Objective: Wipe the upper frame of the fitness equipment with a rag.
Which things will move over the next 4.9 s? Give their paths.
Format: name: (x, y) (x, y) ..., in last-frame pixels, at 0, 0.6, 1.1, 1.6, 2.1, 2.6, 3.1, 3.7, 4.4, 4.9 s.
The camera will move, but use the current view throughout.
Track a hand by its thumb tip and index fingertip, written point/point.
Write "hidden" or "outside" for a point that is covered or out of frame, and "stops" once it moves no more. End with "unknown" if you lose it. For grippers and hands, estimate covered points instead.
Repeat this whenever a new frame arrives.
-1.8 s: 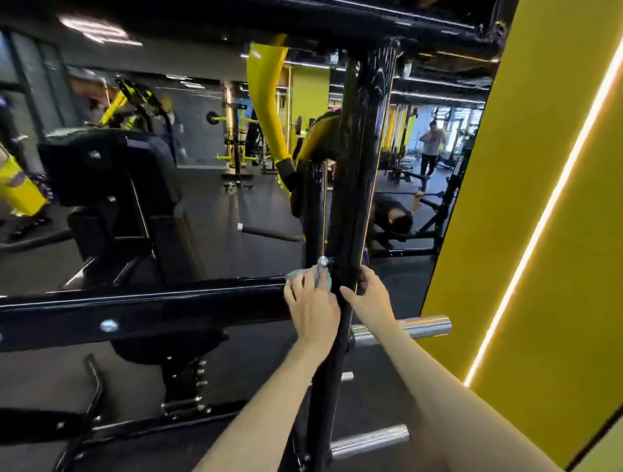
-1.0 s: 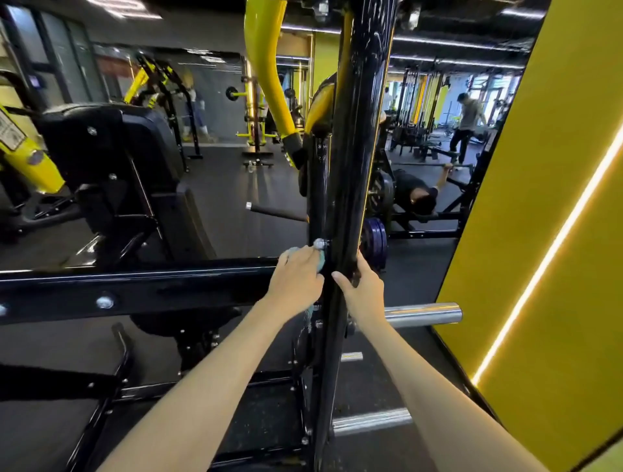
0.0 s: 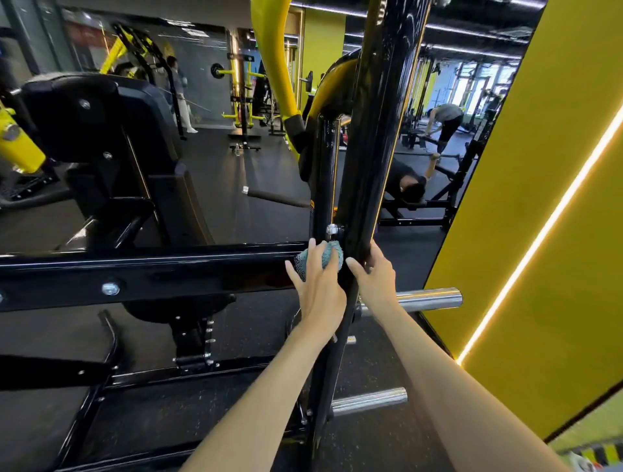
light blue-green rag: (321, 258) (305, 270) (315, 271) (325, 261) (331, 259) (307, 295) (337, 241) (334, 229) (323, 312) (332, 316)
left hand: (320, 280)/(330, 238) (302, 250)/(319, 232) (322, 244)/(326, 243) (325, 249)/(331, 230) (326, 256)/(332, 239) (308, 265)/(300, 262) (328, 212)/(335, 202) (328, 209)/(331, 197) (316, 301)/(306, 291) (331, 317)/(312, 295)
right hand: (350, 260)/(358, 235) (350, 261)/(359, 235) (351, 261)/(359, 235) (349, 260)/(357, 236) (349, 261)/(356, 239) (351, 262)/(355, 241) (350, 263)/(357, 240) (349, 260)/(357, 235) (347, 290)/(370, 269) (346, 289)/(352, 273)

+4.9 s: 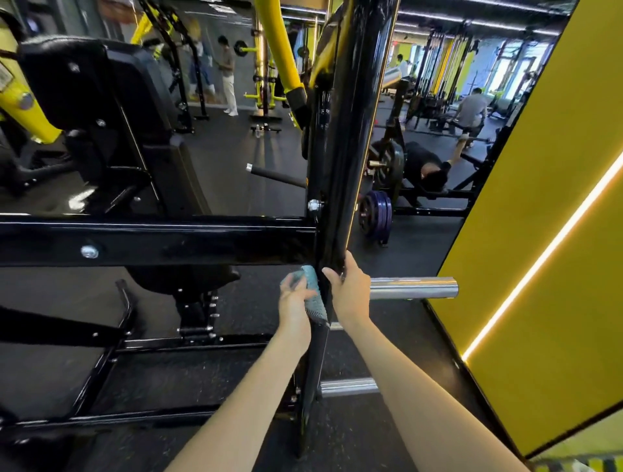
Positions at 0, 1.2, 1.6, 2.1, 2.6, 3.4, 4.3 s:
light blue-green rag: (312, 294) (230, 343) outside outside outside outside (1, 431)
left hand: (311, 295)/(295, 273) (218, 321)/(223, 300) outside outside outside outside outside/(0, 415)
right hand: (327, 268)/(335, 252) (264, 313)/(260, 323) outside outside outside outside (14, 434)/(24, 412)

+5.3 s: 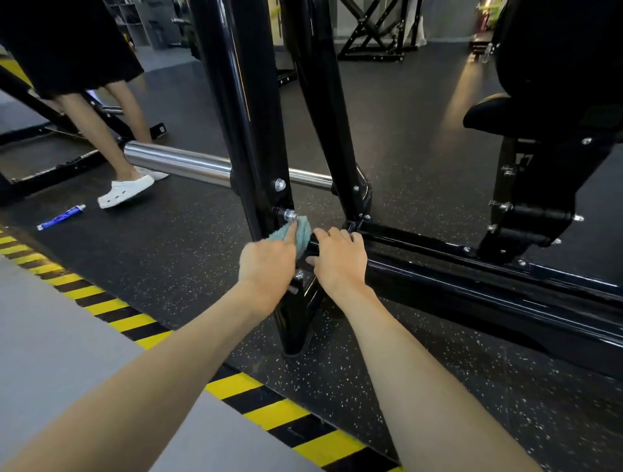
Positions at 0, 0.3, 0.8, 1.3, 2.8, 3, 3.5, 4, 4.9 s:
light blue-green rag: (295, 236) (289, 241) (258, 278) (288, 232) (274, 252) (256, 314) outside outside outside
left hand: (283, 255)/(296, 209) (275, 257)/(291, 213) (254, 294)/(278, 247) (279, 253)/(294, 207) (260, 275)/(283, 233) (253, 325)/(276, 286) outside outside outside
right hand: (307, 252)/(318, 224) (306, 252)/(318, 224) (306, 251)/(317, 222) (306, 249)/(317, 222) (307, 252)/(317, 223) (306, 252)/(316, 223) outside unknown

